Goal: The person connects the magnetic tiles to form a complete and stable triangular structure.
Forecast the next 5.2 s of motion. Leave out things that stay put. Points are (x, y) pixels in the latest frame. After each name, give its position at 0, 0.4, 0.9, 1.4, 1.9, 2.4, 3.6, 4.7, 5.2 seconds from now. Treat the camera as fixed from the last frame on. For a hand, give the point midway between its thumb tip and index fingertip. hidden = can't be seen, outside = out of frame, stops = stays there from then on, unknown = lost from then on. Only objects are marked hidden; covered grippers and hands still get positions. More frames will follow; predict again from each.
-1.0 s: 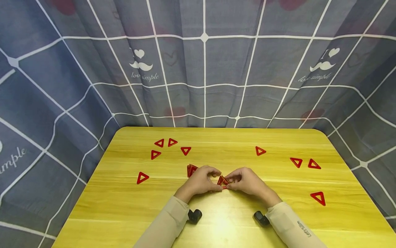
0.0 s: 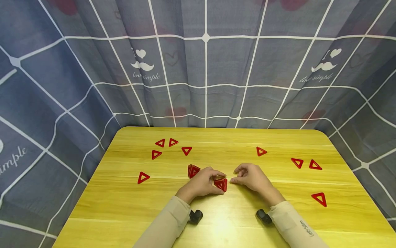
red magnetic tile pyramid: (221, 184) (221, 184) (221, 184) (221, 184) (221, 184) (221, 184) (221, 183) (221, 180) (227, 170)
red triangular magnetic tile: (261, 151) (261, 151) (261, 151) (261, 150) (258, 153) (242, 166) (226, 182) hidden hidden
left hand: (224, 187) (224, 186) (224, 187) (224, 187) (224, 187) (223, 187) (222, 185) (216, 184) (191, 172)
right hand: (233, 178) (251, 163) (258, 152) (258, 152) (255, 156) (239, 169) (224, 186) (221, 183) (227, 172)

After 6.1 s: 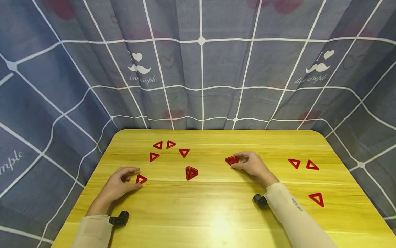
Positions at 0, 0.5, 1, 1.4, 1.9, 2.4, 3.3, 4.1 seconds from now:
red triangular magnetic tile: (141, 180) (141, 180) (142, 179) (160, 173) (191, 175) (216, 187) (216, 190) (217, 191)
left hand: (138, 178) (137, 180) (138, 180) (158, 175) (190, 177) (216, 189) (215, 193) (215, 193)
right hand: (233, 162) (236, 159) (236, 160) (236, 159) (236, 160) (236, 160) (242, 159) (298, 185)

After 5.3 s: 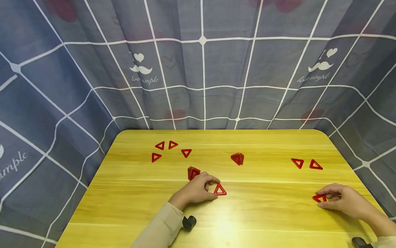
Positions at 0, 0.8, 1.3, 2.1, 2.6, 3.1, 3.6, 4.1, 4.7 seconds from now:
red triangular magnetic tile: (320, 198) (306, 187) (286, 183) (251, 181) (232, 185) (226, 186) (224, 187) (223, 188) (220, 187)
right hand: (320, 202) (306, 190) (286, 186) (251, 185) (231, 188) (226, 190) stops

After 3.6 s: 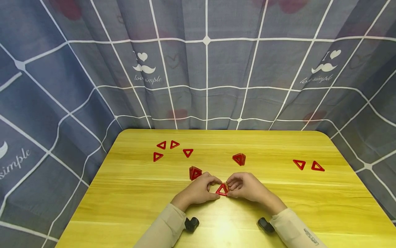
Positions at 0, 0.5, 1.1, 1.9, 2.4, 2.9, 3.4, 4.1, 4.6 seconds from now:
red triangular magnetic tile: (300, 164) (300, 164) (300, 164) (300, 164) (300, 164) (300, 164) (299, 163) (299, 164) (292, 167)
right hand: (226, 192) (227, 194) (227, 192) (255, 181) (286, 170) (300, 166) (300, 165) (298, 167) (291, 171)

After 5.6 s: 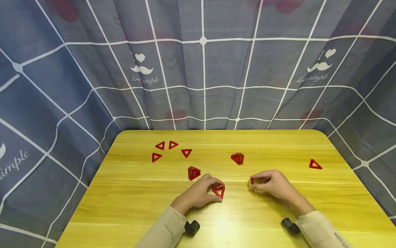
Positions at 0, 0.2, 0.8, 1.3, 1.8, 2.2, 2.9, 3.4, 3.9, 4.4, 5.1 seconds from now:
red triangular magnetic tile: (252, 181) (245, 182) (230, 187) (224, 188) (225, 188) hidden hidden hidden hidden hidden hidden
right hand: (251, 185) (243, 186) (228, 191) (222, 191) (226, 193) (226, 191) (230, 189) (248, 180) (280, 169) (308, 163) (315, 165)

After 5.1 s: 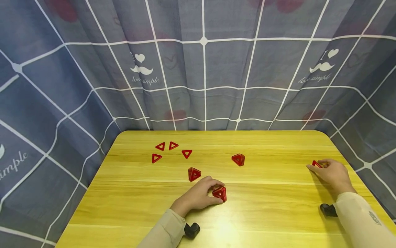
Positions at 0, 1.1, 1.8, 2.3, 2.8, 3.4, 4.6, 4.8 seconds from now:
red triangular magnetic tile: (220, 194) (220, 195) (220, 194) (220, 194) (220, 195) (220, 194) (245, 182) (250, 179)
red triangular magnetic tile: (317, 165) (306, 166) (263, 177) (237, 188) (226, 192) (225, 191) hidden hidden
left hand: (223, 196) (223, 195) (222, 196) (222, 196) (222, 196) (218, 195) (183, 170) (166, 161)
right hand: (317, 166) (304, 169) (261, 180) (234, 192) (223, 196) (222, 195) (246, 183) (252, 180)

